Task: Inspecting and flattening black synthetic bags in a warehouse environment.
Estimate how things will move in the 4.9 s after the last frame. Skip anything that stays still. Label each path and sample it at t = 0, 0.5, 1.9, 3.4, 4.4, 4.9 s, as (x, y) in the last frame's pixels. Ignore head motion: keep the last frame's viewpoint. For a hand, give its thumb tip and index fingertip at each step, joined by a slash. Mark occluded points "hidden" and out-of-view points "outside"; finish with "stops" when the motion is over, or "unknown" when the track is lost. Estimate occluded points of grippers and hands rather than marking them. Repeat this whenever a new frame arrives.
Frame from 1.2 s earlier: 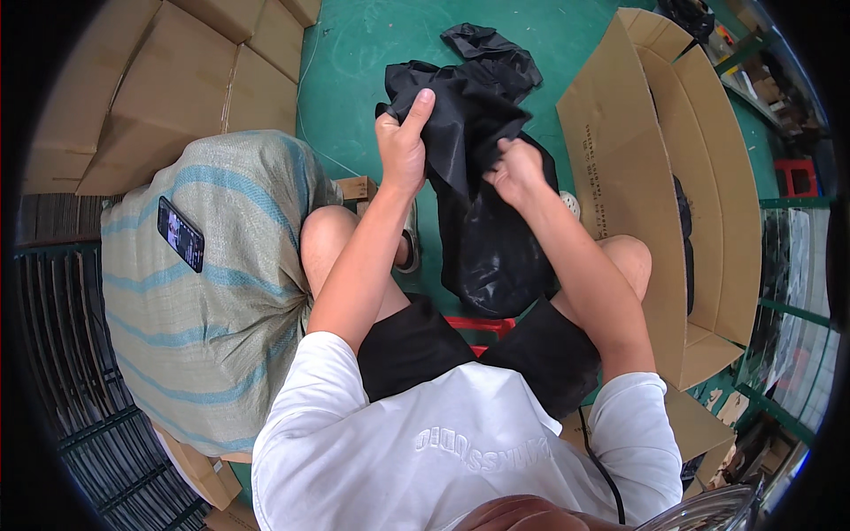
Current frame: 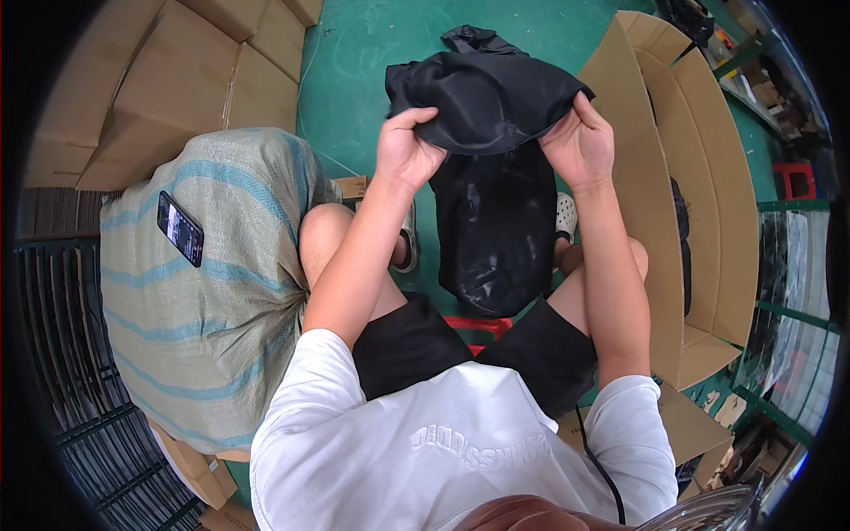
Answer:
black synthetic bag: (489, 104) (488, 98) (498, 218) (505, 225) (496, 216) (497, 219)
left hand: (431, 108)/(448, 86) (394, 93)/(424, 77) (439, 285)/(445, 292) (396, 220)/(396, 222) (502, 182)/(491, 151) (503, 181)/(492, 150)
right hand: (580, 93)/(553, 72) (584, 94)/(558, 76) (544, 284)/(543, 290) (556, 224)/(567, 229) (509, 182)/(524, 157) (510, 180)/(525, 155)

